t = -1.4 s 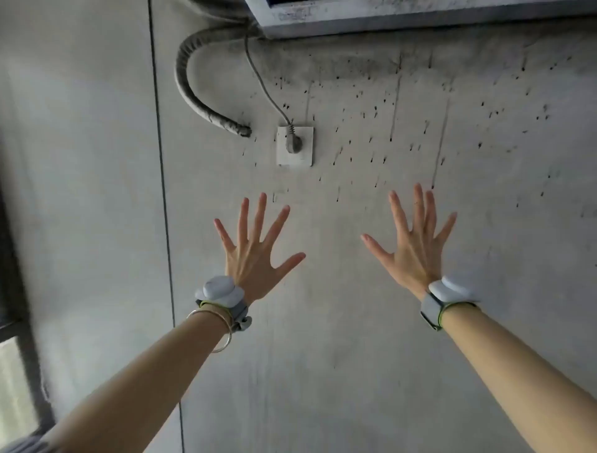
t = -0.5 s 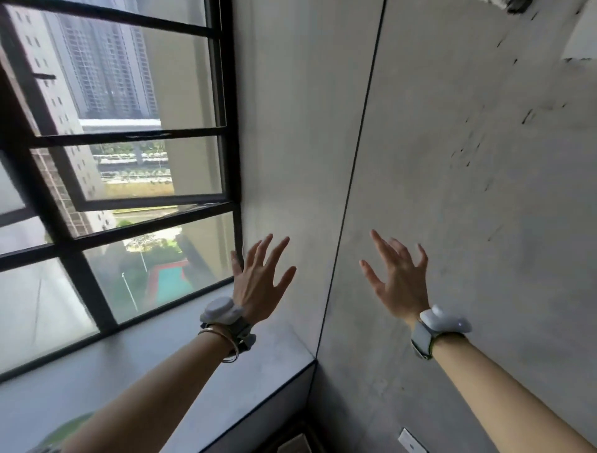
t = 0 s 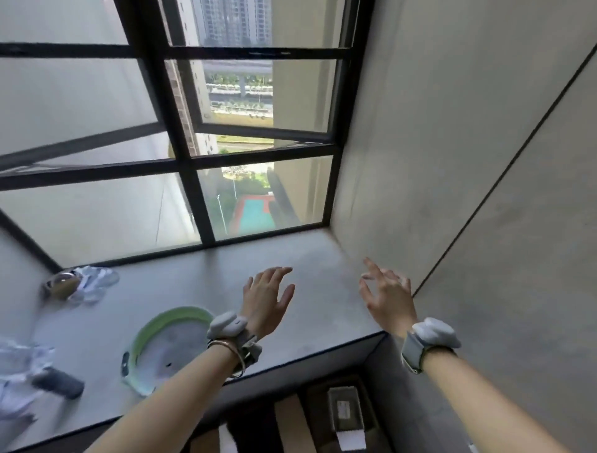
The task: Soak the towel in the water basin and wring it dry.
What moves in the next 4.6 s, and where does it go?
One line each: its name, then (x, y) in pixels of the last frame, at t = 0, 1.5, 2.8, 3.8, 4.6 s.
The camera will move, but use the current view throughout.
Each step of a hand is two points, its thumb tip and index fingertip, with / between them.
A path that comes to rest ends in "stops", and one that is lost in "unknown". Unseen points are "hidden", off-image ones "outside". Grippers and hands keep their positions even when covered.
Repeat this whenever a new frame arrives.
dark gray-green towel: hidden (178, 394) (186, 350) (183, 359) (177, 355)
left hand: (296, 282)/(294, 264) (173, 395)/(173, 397) (171, 342)/(187, 346) (172, 351)/(176, 355) (180, 346)/(182, 348)
right hand: (365, 279)/(367, 253) (191, 404)/(189, 402) (178, 338)/(176, 351) (172, 346)/(178, 354) (176, 359)/(177, 356)

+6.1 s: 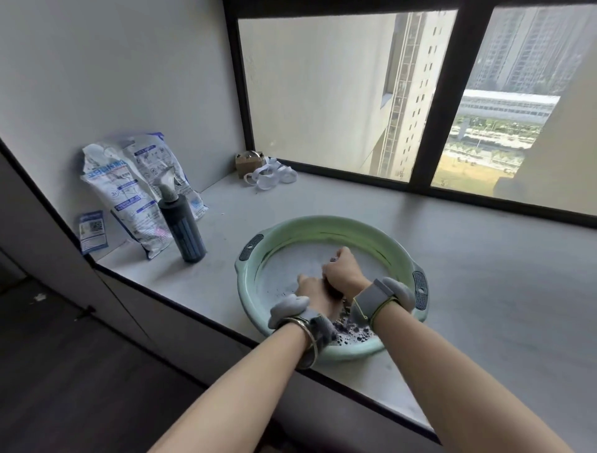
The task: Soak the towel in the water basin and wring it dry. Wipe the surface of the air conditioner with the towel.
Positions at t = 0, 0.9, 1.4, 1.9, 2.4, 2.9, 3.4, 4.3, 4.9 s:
dark gray-green towel: (331, 288) (329, 281) (336, 292) (327, 249) hidden hidden hidden hidden hidden
left hand: (326, 285)/(332, 289) (327, 285)/(325, 291) (322, 292)/(325, 297) (342, 279)/(320, 253) unknown
right hand: (322, 264)/(327, 259) (332, 275)/(329, 275) (334, 298)/(335, 299) (339, 247)/(339, 230) unknown

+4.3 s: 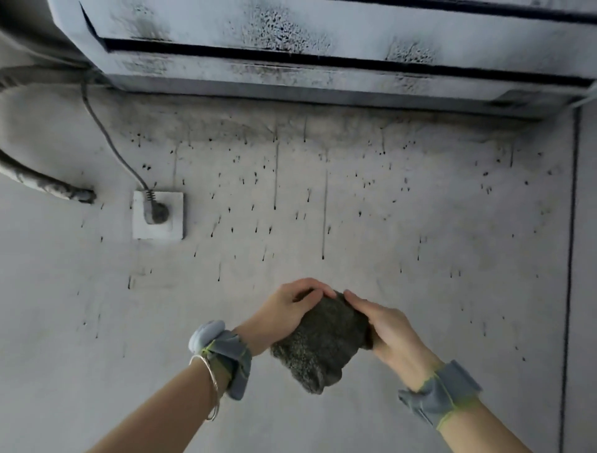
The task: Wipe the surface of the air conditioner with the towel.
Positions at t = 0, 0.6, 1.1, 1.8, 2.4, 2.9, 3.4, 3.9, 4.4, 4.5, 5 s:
dark gray-green towel: (322, 340) (386, 256) (472, 209) outside outside outside outside outside outside (577, 56) (562, 63)
left hand: (323, 288)/(337, 292) (382, 233)/(378, 229) (451, 177)/(441, 182) (469, 112)/(481, 69) (448, 72)/(463, 10) (442, 60)/(452, 19) (440, 63)/(445, 27) (439, 65)/(443, 32) (436, 66)/(441, 34) stops
right hand: (338, 291)/(345, 301) (398, 235)/(394, 239) (479, 197)/(477, 194) outside outside outside outside outside (589, 69)/outside (562, 91)/(573, 49) (544, 94)/(563, 51)

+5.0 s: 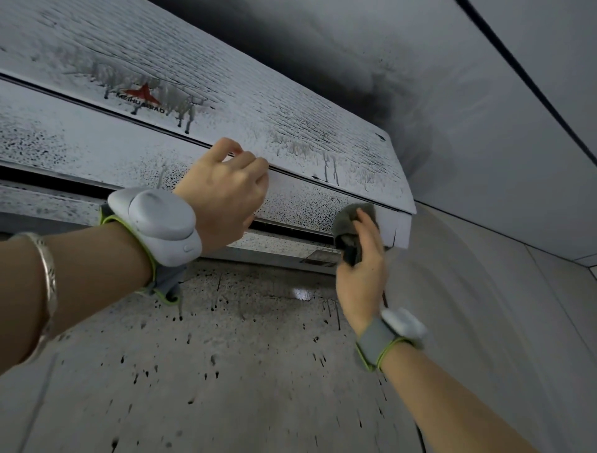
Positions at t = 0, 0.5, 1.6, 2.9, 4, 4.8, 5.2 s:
dark gray-green towel: (352, 230) (347, 228) (312, 233) (297, 199) (290, 199) (262, 225) (256, 217)
left hand: (231, 216)/(233, 186) (233, 212)/(235, 184) (233, 220)/(244, 192) (226, 220)/(243, 183) (126, 194)/(124, 131) (127, 193)/(120, 137) (125, 194)/(120, 135)
right hand: (346, 256)/(349, 220) (343, 255)/(342, 219) (313, 260)/(310, 222) (299, 224)/(296, 189) (292, 225)/(290, 188) (267, 255)/(257, 212) (259, 245)/(250, 204)

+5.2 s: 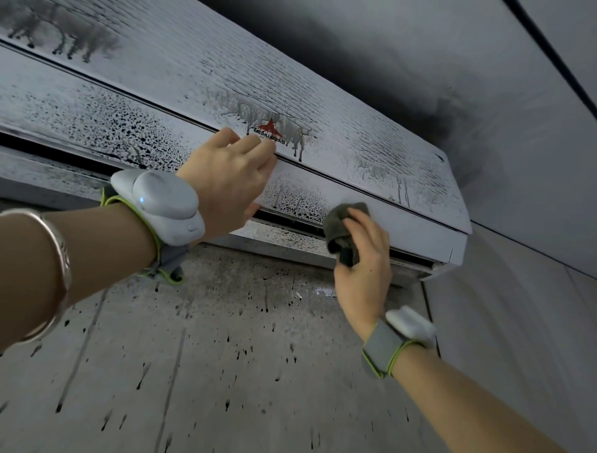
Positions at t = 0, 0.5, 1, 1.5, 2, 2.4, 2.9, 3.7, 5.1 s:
dark gray-green towel: (343, 231) (345, 204) (328, 197) (318, 195) (304, 190) (294, 202) (292, 195) (268, 219) (238, 169)
left hand: (249, 207)/(252, 161) (249, 207)/(253, 163) (247, 207)/(253, 161) (243, 209)/(253, 165) (235, 207)/(253, 171) (227, 207)/(251, 170) (207, 189)/(226, 139) (167, 189)/(178, 131) (160, 192)/(171, 123)
right hand: (344, 255)/(340, 220) (343, 219)/(345, 191) (331, 212)/(329, 184) (322, 213)/(319, 182) (307, 211)/(302, 176) (298, 228)/(291, 192) (295, 223)/(291, 184) (268, 252)/(265, 209) (236, 198)/(237, 160)

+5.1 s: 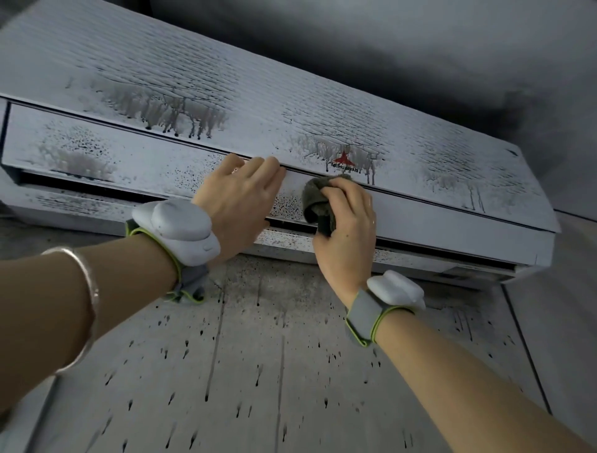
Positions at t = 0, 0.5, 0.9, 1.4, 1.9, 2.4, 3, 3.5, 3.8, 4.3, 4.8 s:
dark gray-green towel: (322, 201) (319, 230) (307, 238) (300, 225) (284, 224) (265, 221) (248, 194) (243, 192) (247, 188) (242, 216) (225, 223)
left hand: (261, 226)/(267, 171) (205, 208)/(215, 159) (205, 209)/(214, 161) (206, 207)/(214, 167) (207, 206)/(215, 166) (208, 209)/(214, 169) (197, 206)/(211, 173) (198, 205)/(211, 174) (187, 210)/(191, 145) (118, 190)/(127, 139) (116, 191)/(125, 143)
right hand: (323, 225)/(320, 193) (324, 264)/(315, 226) (311, 277)/(296, 239) (301, 264)/(288, 226) (285, 264)/(270, 227) (266, 255)/(253, 216) (252, 218)/(242, 186) (248, 214)/(235, 186) (249, 215)/(238, 181) (247, 250)/(230, 212) (226, 246)/(210, 219)

